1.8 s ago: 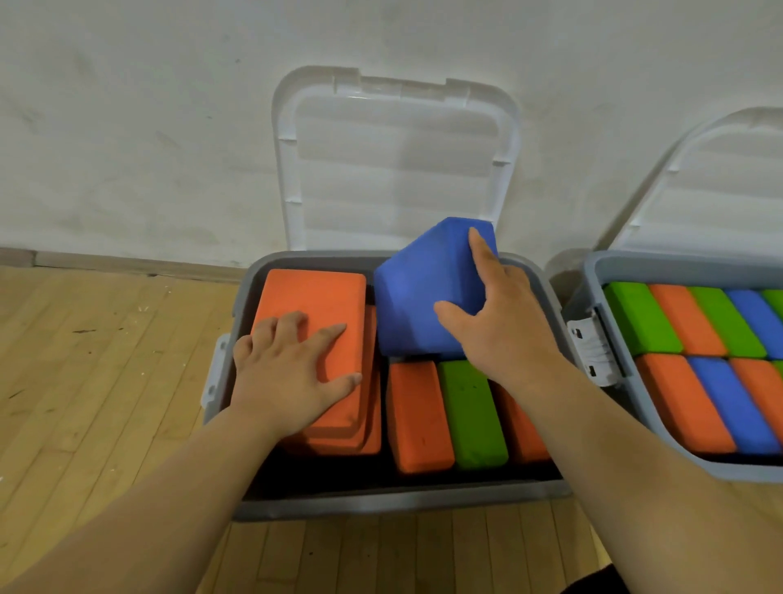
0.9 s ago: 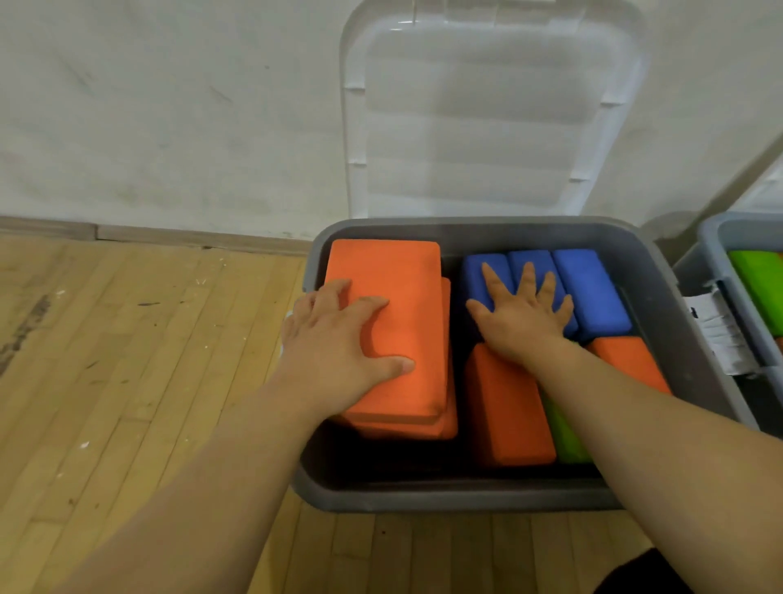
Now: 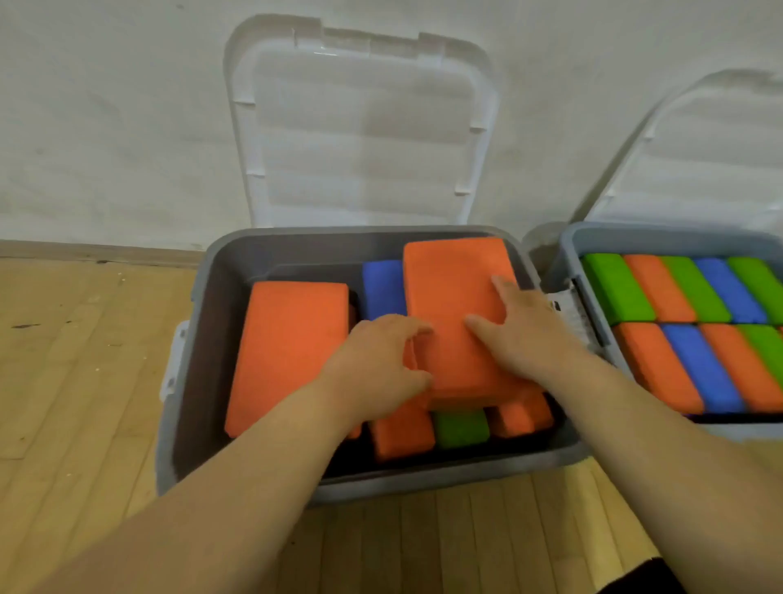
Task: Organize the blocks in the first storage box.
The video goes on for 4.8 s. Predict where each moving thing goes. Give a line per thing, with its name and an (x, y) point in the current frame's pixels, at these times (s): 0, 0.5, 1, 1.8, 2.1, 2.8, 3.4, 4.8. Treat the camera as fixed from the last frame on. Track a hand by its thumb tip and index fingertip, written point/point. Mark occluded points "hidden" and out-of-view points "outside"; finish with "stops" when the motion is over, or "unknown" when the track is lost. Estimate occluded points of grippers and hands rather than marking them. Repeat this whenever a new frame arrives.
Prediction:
orange foam block: (465, 318) (462, 381) stops
orange foam block: (290, 355) (290, 355) (275, 356) (217, 255) (165, 262) (193, 226) (493, 230) (485, 225)
orange foam block: (326, 421) (326, 421) (326, 421) (326, 421) (300, 373) (336, 263) (494, 336) (494, 336)
left hand: (431, 377)/(432, 316) (280, 375)/(254, 318) (249, 374)/(219, 321) (176, 315)/(104, 246) (142, 308)/(67, 262) (156, 267)/(93, 233) (450, 236)/(409, 205) (221, 399)/(209, 340)
right hand: (469, 305)/(502, 269) (332, 351)/(327, 310) (290, 380)/(326, 319) (295, 302)/(294, 252) (292, 415)/(352, 360) (362, 285)/(387, 209) (591, 250)/(590, 232) (301, 425)/(348, 362)

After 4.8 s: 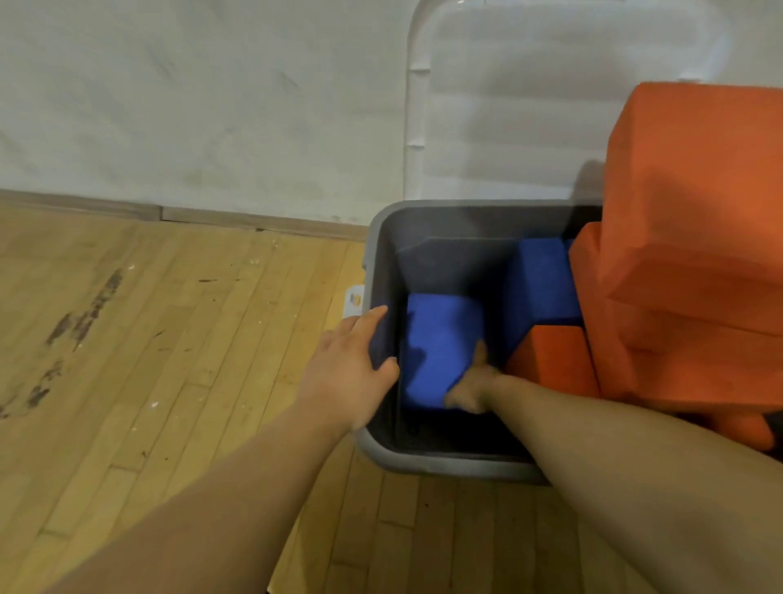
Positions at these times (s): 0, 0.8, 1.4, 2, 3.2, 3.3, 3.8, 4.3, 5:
orange foam block: (703, 196) (703, 196) (703, 196) (703, 196) (514, 189) (489, 224) (459, 364) (525, 365) (525, 365)
orange foam block: (697, 321) (697, 321) (697, 321) (697, 321) (697, 321) (697, 321) (697, 321) (718, 254) (524, 183)
blue foam block: (442, 349) (445, 331) (481, 360) (499, 387) (521, 385) stops
left hand: (392, 361)/(379, 305) (386, 336)/(371, 279) (379, 326)/(381, 281) (399, 314)/(379, 263) (503, 155)/(424, 69) (497, 195)/(444, 117) (480, 330)/(431, 308) (701, 342)/(628, 253) (541, 206)/(449, 162)
right hand: (442, 397)/(487, 342) (457, 308)/(485, 275) (447, 328)/(460, 280) (486, 369)/(475, 312) (585, 303)/(605, 210) (577, 305)/(604, 212) (582, 307)/(598, 223) (694, 260)/(732, 199) (575, 315)/(596, 248)

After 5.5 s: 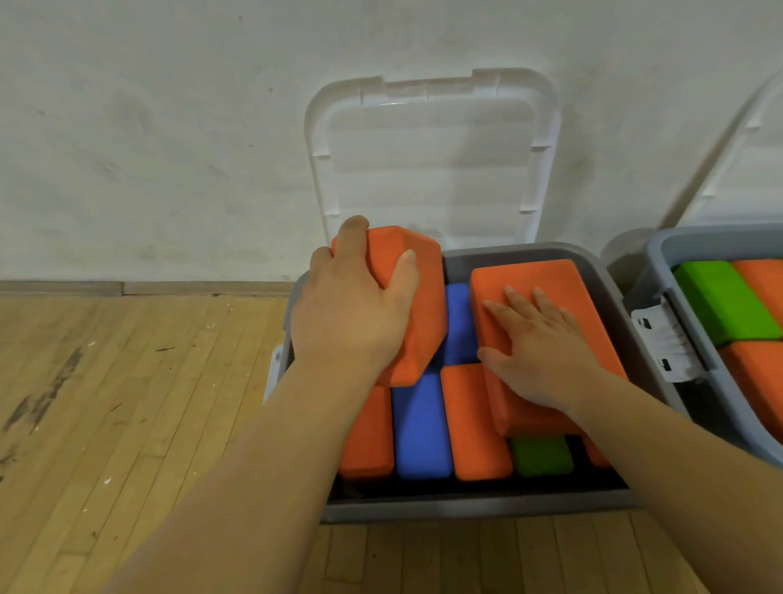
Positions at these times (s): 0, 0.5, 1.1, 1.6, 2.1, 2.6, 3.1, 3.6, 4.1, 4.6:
orange foam block: (546, 343) (546, 343) (546, 343) (546, 343) (541, 341) (492, 293) (342, 302) (340, 311) (365, 293) (365, 320)
orange foam block: (401, 300) (410, 321) (412, 292) (415, 323) stops
left hand: (407, 249)/(363, 216) (440, 275)/(390, 228) (434, 274)/(395, 230) (430, 313)/(405, 293) (506, 423)/(483, 351) (515, 352)/(454, 277) (342, 278)/(289, 241) (359, 324)/(308, 233) (397, 280)/(356, 227) (389, 300)/(354, 265)
right hand: (480, 345)/(490, 292) (481, 350)/(491, 297) (484, 349)/(490, 297) (505, 337)/(491, 303) (525, 333)/(511, 299) (519, 321)/(525, 278) (436, 420)/(440, 354) (435, 419)/(442, 345) (433, 403)/(442, 339) (434, 403)/(441, 339)

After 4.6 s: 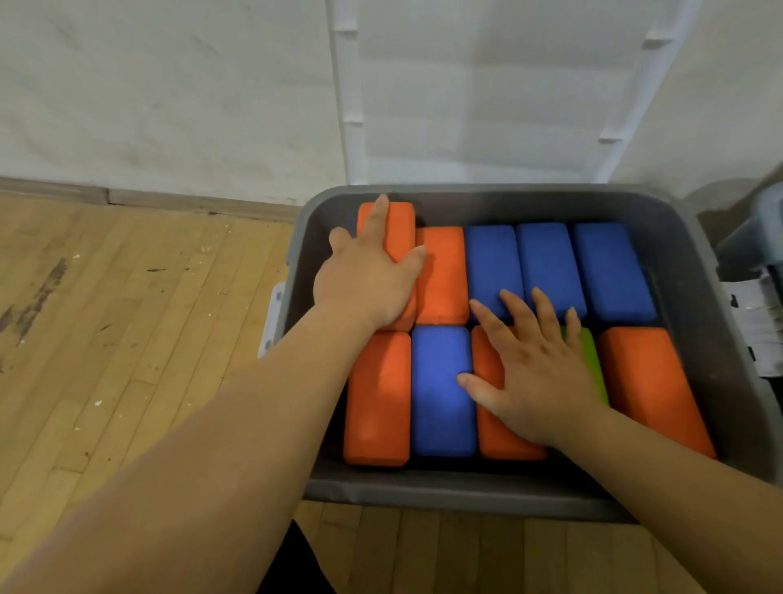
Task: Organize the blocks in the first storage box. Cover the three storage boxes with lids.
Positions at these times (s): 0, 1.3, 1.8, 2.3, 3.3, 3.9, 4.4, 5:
white plastic box lid: (495, 67) (495, 67) (516, 45) (409, 74) (309, 226) (476, 312) (482, 296) (475, 285)
left hand: (420, 242)/(379, 191) outside outside outside outside (246, 291)/(233, 243) (284, 313)/(274, 246) (286, 350)/(262, 297)
right hand: (462, 373)/(478, 296) outside outside outside (258, 38)/(249, 1) (398, 173)/(381, 165) (386, 334)/(371, 223) (386, 333)/(372, 226)

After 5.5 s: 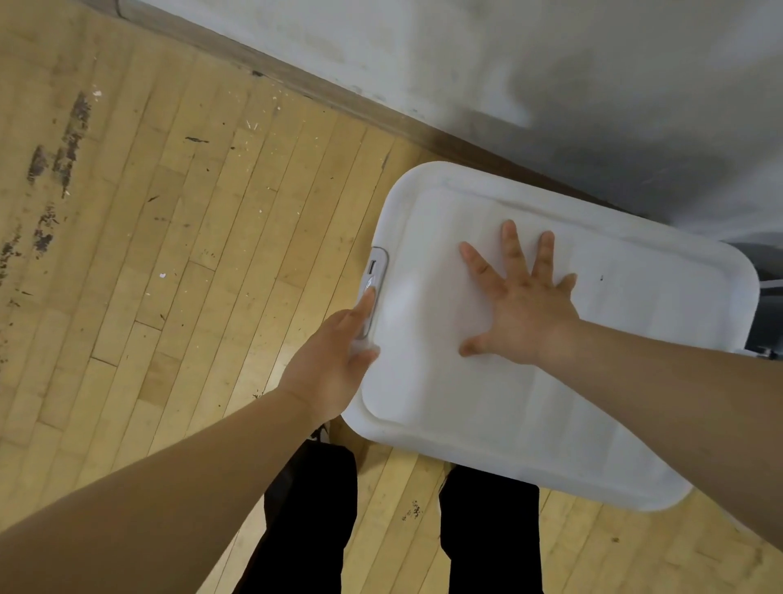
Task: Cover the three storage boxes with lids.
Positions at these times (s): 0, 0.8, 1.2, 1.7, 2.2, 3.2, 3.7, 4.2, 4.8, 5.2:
left hand: (373, 343)/(366, 283) (547, 366)/(592, 282) (565, 399)/(622, 318) (547, 379)/(595, 295) (613, 372)/(644, 284) outside outside outside outside outside
right hand: (458, 349)/(470, 241) (642, 392)/(726, 350) (652, 400)/(691, 386) (655, 397)/(694, 358) (744, 408)/(774, 352) outside outside outside outside outside

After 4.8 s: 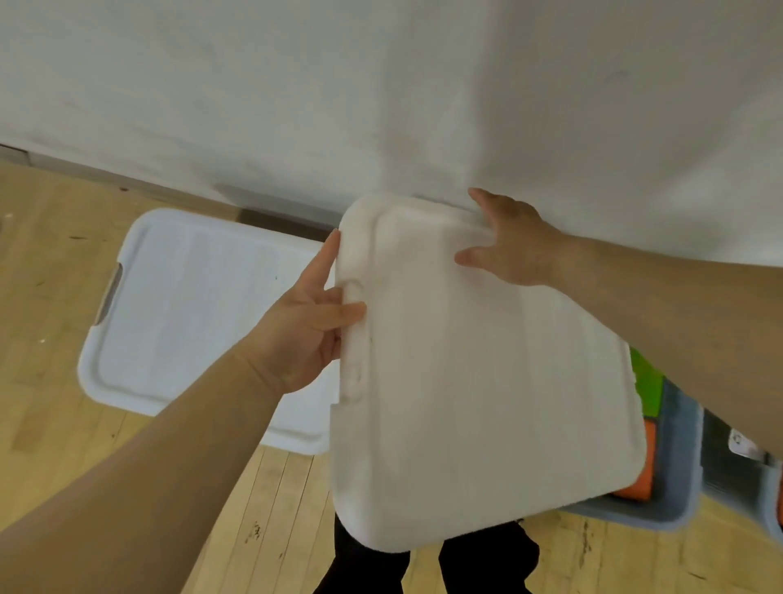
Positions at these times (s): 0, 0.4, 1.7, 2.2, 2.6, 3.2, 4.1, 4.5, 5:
white plastic box lid: (483, 374) (505, 392) (567, 394) (570, 401) stops
left hand: (370, 311)/(348, 237) (333, 293)/(332, 250) (447, 374)/(429, 319) (447, 393)/(427, 344) (474, 395)/(459, 338) (613, 442)/(636, 376) (638, 442)/(653, 372) outside outside
right hand: (459, 251)/(476, 189) (467, 228)/(464, 198) (500, 395)/(517, 331) (499, 396)/(514, 330) (518, 397)/(530, 336) (666, 422)/(719, 422) (696, 452)/(723, 413) outside outside

